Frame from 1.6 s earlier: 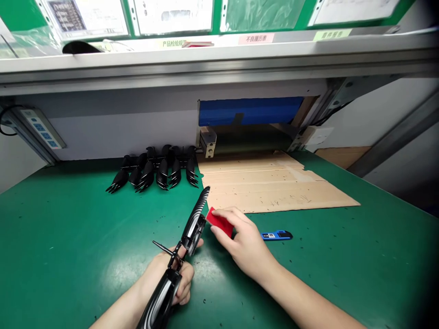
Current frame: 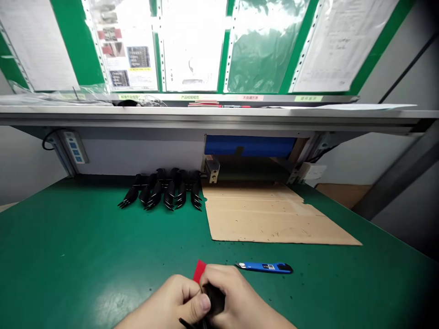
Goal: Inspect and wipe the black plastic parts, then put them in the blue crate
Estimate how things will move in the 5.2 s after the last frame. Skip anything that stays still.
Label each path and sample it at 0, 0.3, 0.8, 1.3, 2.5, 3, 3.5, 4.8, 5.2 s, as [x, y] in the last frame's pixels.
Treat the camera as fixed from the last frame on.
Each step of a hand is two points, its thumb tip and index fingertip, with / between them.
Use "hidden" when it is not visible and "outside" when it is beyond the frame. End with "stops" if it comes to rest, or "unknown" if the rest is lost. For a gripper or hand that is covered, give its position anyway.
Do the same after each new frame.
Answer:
blue utility knife: [265, 267] [265, 267] [265, 267] [265, 267] [265, 267] hidden hidden hidden [246, 256]
curved black plastic part: [213, 299] [220, 307] [206, 250] [173, 287] [187, 283] [189, 269] [191, 252] [189, 290] [188, 301]
curved black plastic part: hidden hidden [207, 274] [145, 258] hidden [173, 269] stops
thin black plastic runner: [189, 324] [187, 285] [185, 239] [155, 227] [169, 245] [121, 227] hidden hidden hidden
left hand: [211, 304]/[189, 315] [196, 317]/[174, 325] [180, 248]/[181, 263] [143, 219]/[135, 237] [184, 248]/[179, 239] [102, 214]/[120, 215] [182, 263]/[196, 240] [192, 270]/[200, 291] [192, 281]/[198, 298]
right hand: [209, 302]/[210, 298] [222, 300]/[222, 299] [201, 248]/[204, 234] [175, 313]/[170, 277] [200, 266]/[187, 258] unknown

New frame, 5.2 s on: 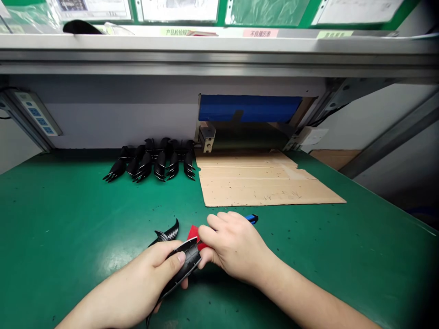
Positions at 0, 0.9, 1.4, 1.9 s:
blue utility knife: [246, 220] [221, 228] [247, 213] [249, 219]
curved black plastic part: [182, 265] [179, 252] [180, 247] [184, 250]
left hand: [185, 248]/[192, 260] [181, 239]/[188, 228] [182, 230]/[187, 224] [188, 236]/[188, 223]
right hand: [196, 257]/[211, 240] [210, 230]/[208, 236] [199, 249]/[202, 224] [192, 237]/[207, 236]

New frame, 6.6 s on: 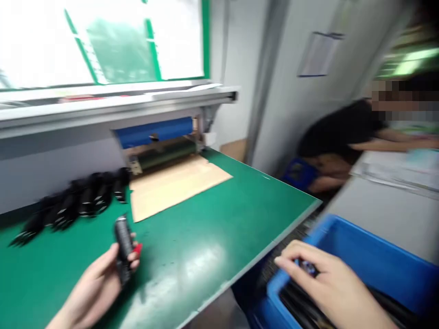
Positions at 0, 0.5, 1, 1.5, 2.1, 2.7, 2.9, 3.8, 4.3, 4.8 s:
blue utility knife: [304, 266] [103, 233] [117, 216] [126, 213] [117, 220] [107, 227] [117, 223] [127, 213] [116, 223] [102, 235]
curved black plastic part: [123, 238] [77, 227] [71, 242] [74, 245] [71, 245] [67, 246] [64, 244] [48, 255] [41, 257] [47, 254]
curved black plastic part: [124, 267] [63, 253] [66, 265] [68, 268] [70, 267] [71, 263] [74, 253] stops
left hand: [122, 248]/[131, 239] [55, 238]/[72, 229] [63, 245]/[74, 233] [64, 249]/[76, 238] [58, 251]/[73, 238] [67, 245]/[65, 241] [62, 241]/[65, 239] [54, 248]/[52, 247] [47, 249]/[43, 248] [50, 247]/[48, 247]
right hand: [273, 253]/[282, 265] [90, 233]/[92, 236] [79, 243]/[101, 232] [82, 243]/[113, 239] [75, 241]/[96, 240] [54, 278]/[87, 261] [76, 253]/[98, 254] [79, 253]/[113, 240] [71, 254]/[100, 242] [70, 258]/[97, 243]

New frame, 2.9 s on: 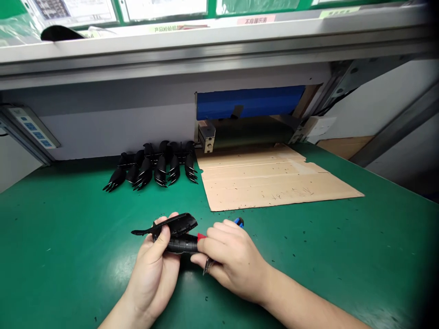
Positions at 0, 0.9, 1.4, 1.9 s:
blue utility knife: [235, 228] [248, 219] [242, 232] [233, 248]
curved black plastic part: [168, 225] [163, 240] [162, 244] [164, 240]
curved black plastic part: [182, 244] [187, 250] stops
left hand: [167, 222]/[167, 218] [168, 232]/[165, 231] stops
right hand: [196, 254]/[204, 255] [203, 260]/[216, 241] [209, 270]/[210, 243] [210, 277]/[217, 249]

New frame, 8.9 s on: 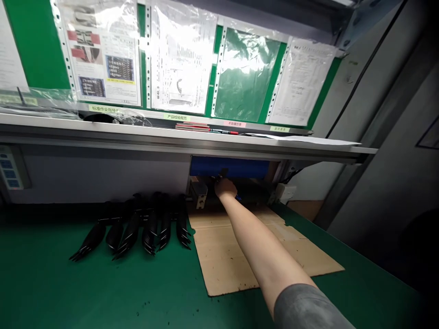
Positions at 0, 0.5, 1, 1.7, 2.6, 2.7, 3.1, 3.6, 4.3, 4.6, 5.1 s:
red sanding pad: outside outside outside outside outside outside outside outside [231, 311] outside outside
blue utility knife: [225, 247] [258, 296] outside outside stops
black plastic parts on a runner: hidden hidden [238, 269] outside outside outside outside outside outside outside outside
right hand: [217, 182]/[221, 183] [222, 183]/[226, 185] outside outside outside outside outside outside [241, 326]/[230, 308] outside outside

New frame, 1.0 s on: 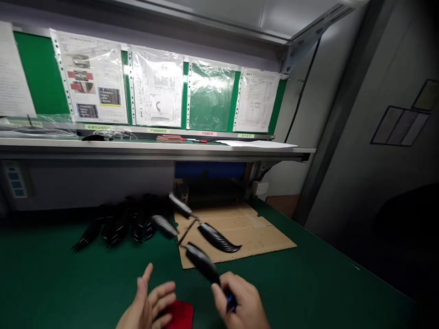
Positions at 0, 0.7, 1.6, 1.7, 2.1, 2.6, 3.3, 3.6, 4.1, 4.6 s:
red sanding pad: [178, 315] [175, 309] [186, 287] [176, 293] [167, 297] [163, 307] [191, 268] [171, 290] [176, 292] [176, 294]
blue utility knife: [231, 302] [201, 271] stops
black plastic parts on a runner: [194, 238] [126, 297] [137, 328] outside outside outside outside outside [132, 320] outside
right hand: [215, 282]/[223, 297] outside/[174, 294] [191, 288]/[182, 281] [186, 301]/[172, 291] [178, 319]/[157, 306] [177, 322]/[156, 307] [192, 272]/[186, 262] [184, 291]/[171, 290] [187, 295]/[177, 296] outside

